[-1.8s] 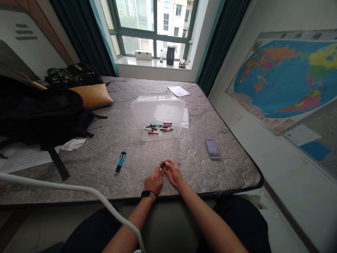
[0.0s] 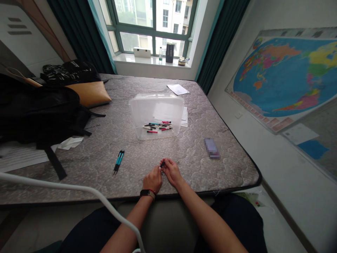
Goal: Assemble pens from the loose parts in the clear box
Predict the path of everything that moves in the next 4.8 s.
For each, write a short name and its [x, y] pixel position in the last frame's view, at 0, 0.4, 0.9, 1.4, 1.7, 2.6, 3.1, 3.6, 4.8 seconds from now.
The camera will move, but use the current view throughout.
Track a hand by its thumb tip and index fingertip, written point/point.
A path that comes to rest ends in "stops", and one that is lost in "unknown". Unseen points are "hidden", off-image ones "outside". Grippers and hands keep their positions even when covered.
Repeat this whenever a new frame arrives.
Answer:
white pen with black grip: [162, 166] [161, 166] [161, 166] [161, 166] [161, 166] [159, 159] [151, 157] [153, 161] [139, 150]
left hand: [160, 170]/[160, 170] [160, 170]/[160, 171] [160, 170]/[160, 170] [160, 170]/[160, 170] [160, 170]/[160, 169] [159, 162]/[163, 166] [157, 161]/[161, 160] [158, 165]/[162, 163] [139, 148]/[143, 148]
right hand: [166, 161]/[165, 160] [167, 160]/[165, 159] [165, 161]/[166, 162] [166, 160]/[165, 160] [165, 160]/[165, 160] [161, 152]/[160, 153] [149, 155]/[149, 155] [152, 159]/[151, 159] [160, 124]/[161, 123]

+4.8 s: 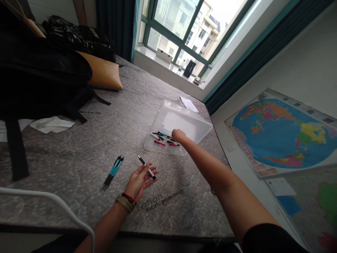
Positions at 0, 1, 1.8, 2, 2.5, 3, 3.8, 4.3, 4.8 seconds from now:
left hand: [149, 165]/[150, 164] [157, 170]/[154, 167] [151, 165]/[147, 165] [151, 167]/[148, 167] [153, 169]/[149, 168] [154, 170]/[150, 169] [156, 171]/[152, 169] [159, 174]/[154, 171] [158, 174]/[154, 172]
right hand: [172, 138]/[172, 137] [180, 143]/[178, 142] [169, 155]/[170, 157] [161, 177]/[161, 180] [159, 179]/[160, 180] [161, 179]/[162, 179] [162, 177]/[160, 184] [164, 178]/[160, 189] [164, 178]/[159, 184]

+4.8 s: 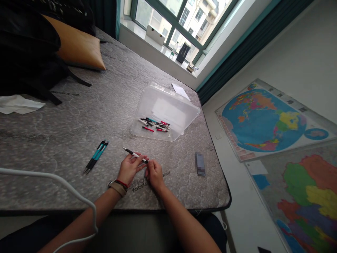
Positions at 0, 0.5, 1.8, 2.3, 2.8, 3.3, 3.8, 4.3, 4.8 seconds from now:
white pen with black grip: [136, 155] [137, 155] [143, 158] [144, 158] [140, 152] [140, 150] [124, 157] [123, 153] [110, 157]
left hand: [144, 157]/[141, 155] [145, 157]/[141, 155] [146, 157]/[147, 155] [147, 157]/[147, 156] [144, 154]/[145, 153] [142, 155]/[143, 156] [122, 160]/[131, 156] [129, 162]/[122, 166] [116, 166]/[109, 161]
right hand: [150, 161]/[146, 167] [150, 162]/[145, 166] [151, 171]/[146, 168] [150, 170]/[148, 165] [157, 157]/[149, 162] [162, 161]/[165, 153] stops

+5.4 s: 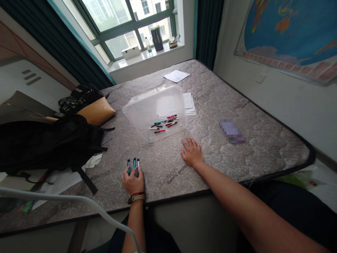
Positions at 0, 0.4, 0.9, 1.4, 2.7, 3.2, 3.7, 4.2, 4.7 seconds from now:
red pen barrel: [160, 131] [160, 131] [160, 131] [160, 131] [157, 163] [158, 160] [162, 158] [157, 159] [154, 157]
red pen barrel: [172, 124] [172, 124] [172, 124] [172, 124] [172, 124] [172, 124] [172, 124] [167, 126] [174, 137]
left hand: [140, 169]/[137, 167] [138, 167]/[136, 167] [136, 168]/[134, 169] [165, 141]/[165, 138] [159, 165]/[156, 162] [159, 162]/[159, 159] [161, 160]/[162, 158] [157, 159]/[156, 159] [151, 157]/[152, 154]

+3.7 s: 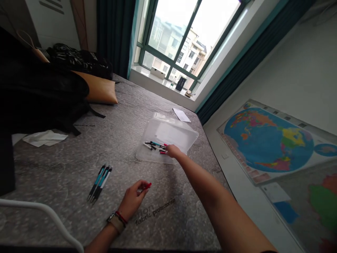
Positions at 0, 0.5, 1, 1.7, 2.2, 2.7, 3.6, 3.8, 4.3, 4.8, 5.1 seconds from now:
red pen barrel: [146, 186] [141, 185] [139, 181] [139, 177] [133, 178] [136, 182] stops
red pen barrel: [164, 153] [161, 152] [163, 167] hidden hidden hidden hidden hidden hidden hidden hidden
black pen grip section: hidden hidden hidden hidden [153, 155] [145, 181] stops
thin white ink refill: hidden hidden hidden hidden hidden hidden [159, 151] [153, 177] [158, 183] stops
left hand: [149, 189]/[150, 187] [147, 186]/[144, 185] [143, 181]/[141, 176] [141, 180]/[137, 182] [137, 181]/[135, 175] [142, 181]/[144, 184] [141, 178]/[142, 182] stops

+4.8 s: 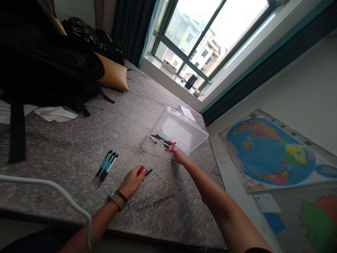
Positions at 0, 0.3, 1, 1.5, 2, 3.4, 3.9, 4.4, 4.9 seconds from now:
red pen barrel: [141, 170] [141, 170] [141, 169] [141, 170] [146, 173] [146, 174] [147, 174] [149, 177] [150, 175]
left hand: [147, 169]/[147, 173] [147, 169]/[147, 173] [147, 168]/[147, 172] [147, 168]/[147, 173] [152, 173]/[151, 177] [153, 174]/[153, 177] [153, 175]/[153, 179] [154, 178]/[153, 184] [154, 177]/[157, 179]
right hand: [174, 158]/[174, 157] [166, 168]/[166, 168] [174, 149]/[175, 148] [172, 145]/[171, 145] [161, 164]/[159, 163] [160, 179]/[160, 177] [161, 176]/[158, 174] [153, 175]/[151, 174] [161, 173]/[162, 175]

